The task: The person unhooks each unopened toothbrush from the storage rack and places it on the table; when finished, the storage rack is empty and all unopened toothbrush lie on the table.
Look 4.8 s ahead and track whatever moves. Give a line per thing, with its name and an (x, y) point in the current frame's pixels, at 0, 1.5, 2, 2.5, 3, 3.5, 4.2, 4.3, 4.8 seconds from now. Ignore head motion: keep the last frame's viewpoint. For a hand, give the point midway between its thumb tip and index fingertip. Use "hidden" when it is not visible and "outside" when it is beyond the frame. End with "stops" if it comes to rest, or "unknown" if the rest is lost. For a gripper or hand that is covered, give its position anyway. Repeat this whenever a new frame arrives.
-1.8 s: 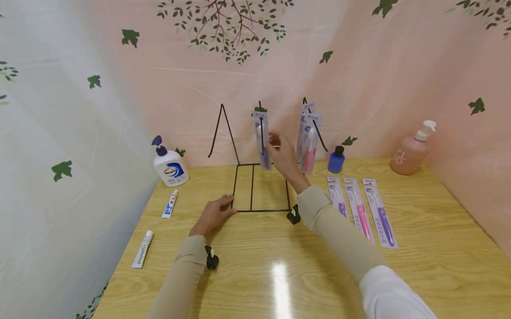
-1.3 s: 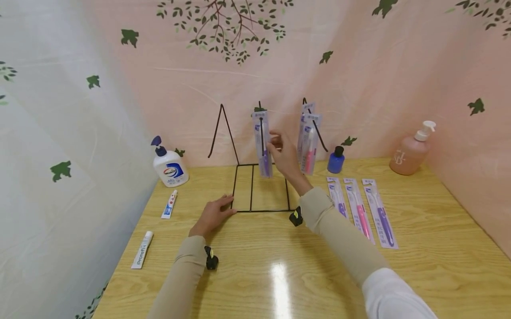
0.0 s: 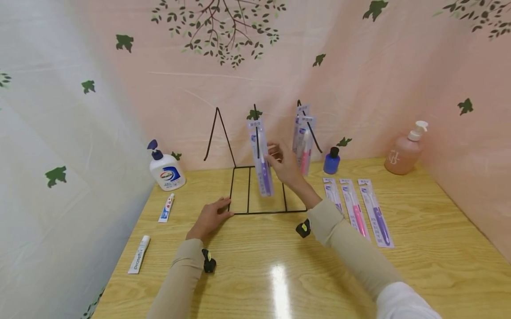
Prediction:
packaged purple toothbrush: (261, 159) (268, 186) (269, 190) (277, 194) (301, 195) (332, 194) (373, 192) (377, 194) (394, 204)
right hand: (266, 150) (272, 177) (273, 182) (284, 185) (308, 185) (338, 184) (379, 180) (383, 181) (398, 189)

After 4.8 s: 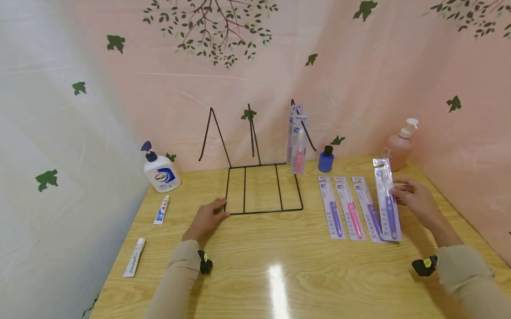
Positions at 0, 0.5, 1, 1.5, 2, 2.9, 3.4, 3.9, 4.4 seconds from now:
packaged purple toothbrush: (386, 200) (394, 210) stops
right hand: (391, 185) (395, 195) (392, 197) (392, 197) (391, 198) (356, 152) (320, 144) (305, 142) (304, 142)

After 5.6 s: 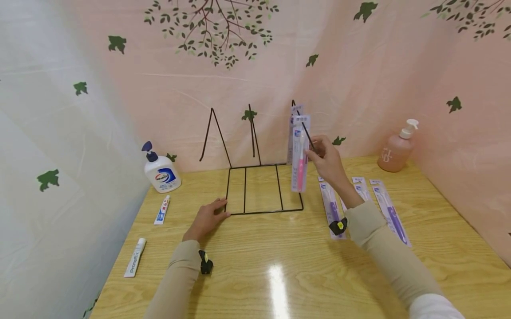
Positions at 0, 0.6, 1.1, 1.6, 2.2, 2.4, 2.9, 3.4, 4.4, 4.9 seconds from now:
packaged pink toothbrush: (300, 154) (303, 159) (305, 165) (310, 173) (319, 179) (328, 180) (362, 186) (399, 192) (413, 216) (412, 216)
right hand: (307, 146) (310, 152) (313, 158) (316, 166) (328, 171) (337, 172) (372, 177) (407, 178) (410, 200) (411, 202)

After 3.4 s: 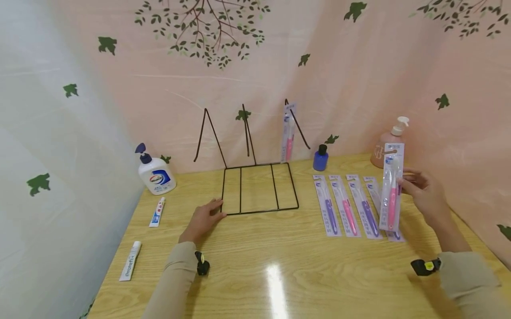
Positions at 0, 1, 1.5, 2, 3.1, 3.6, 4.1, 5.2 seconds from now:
packaged pink toothbrush: (391, 188) (406, 211) (405, 212) (405, 212) hidden (404, 212) stops
packaged pink toothbrush: (288, 133) (288, 133) (288, 133) (288, 133) (288, 133) (288, 133) (288, 133) (293, 144)
right hand: (398, 175) (402, 196) (403, 198) (404, 196) (339, 135) (315, 129) (297, 128) (298, 134)

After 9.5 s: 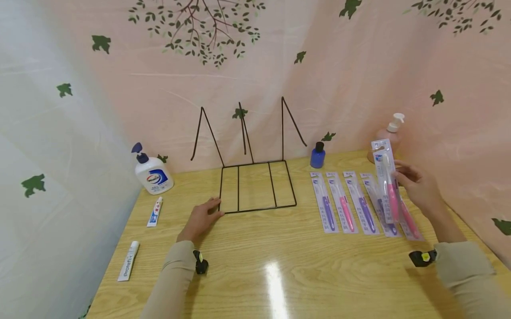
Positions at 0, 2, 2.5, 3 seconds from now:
packaged pink toothbrush: (387, 182) (425, 211) stops
right hand: (391, 167) (426, 198) (431, 200) (430, 201)

